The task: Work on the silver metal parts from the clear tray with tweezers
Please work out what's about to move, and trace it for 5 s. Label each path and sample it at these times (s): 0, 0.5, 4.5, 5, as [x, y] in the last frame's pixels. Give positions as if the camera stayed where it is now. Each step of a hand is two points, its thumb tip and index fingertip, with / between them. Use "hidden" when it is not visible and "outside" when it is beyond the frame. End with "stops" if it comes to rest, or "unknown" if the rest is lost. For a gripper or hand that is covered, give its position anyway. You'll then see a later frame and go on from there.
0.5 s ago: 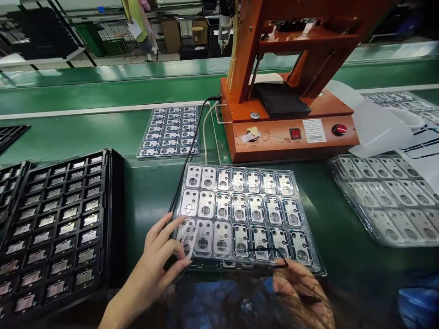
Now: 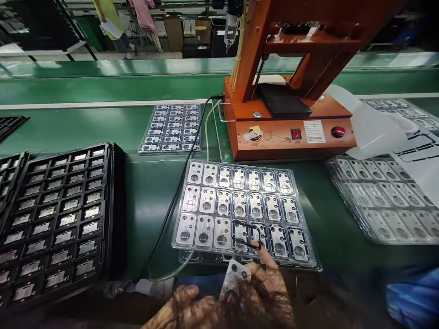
silver metal plate with holes: [235, 277] [244, 283] [238, 239] [235, 238]
thin dark adhesive frame: [246, 235] [261, 238] [239, 232] [236, 235]
right hand: [242, 278]/[251, 247] [252, 275]/[268, 245] [257, 234]/[253, 238] [250, 236]/[246, 237]

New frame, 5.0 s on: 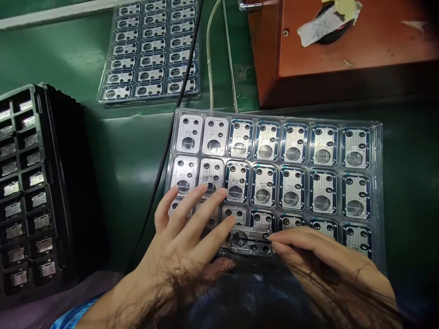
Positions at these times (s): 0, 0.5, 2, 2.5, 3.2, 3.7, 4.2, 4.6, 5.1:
right hand: [277, 245]/[271, 246] [288, 245]/[271, 246] [282, 239]/[274, 245] [281, 235]/[274, 249] [271, 235]/[271, 240] [273, 235]/[270, 244] [274, 235]/[270, 244] [275, 236]/[270, 242] [277, 237]/[271, 242]

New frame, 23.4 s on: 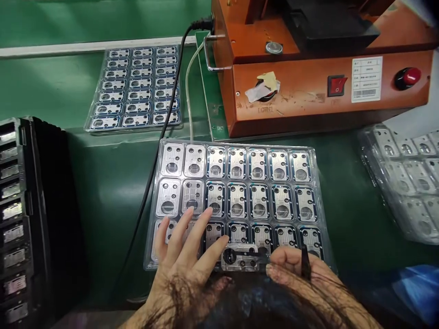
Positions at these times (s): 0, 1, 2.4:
thin dark adhesive frame: [248, 255] [273, 252] [292, 245]
black tweezers: [305, 263] [336, 274] [351, 272]
right hand: [265, 264]/[271, 278] [293, 264]/[299, 277] [310, 253]/[311, 271]

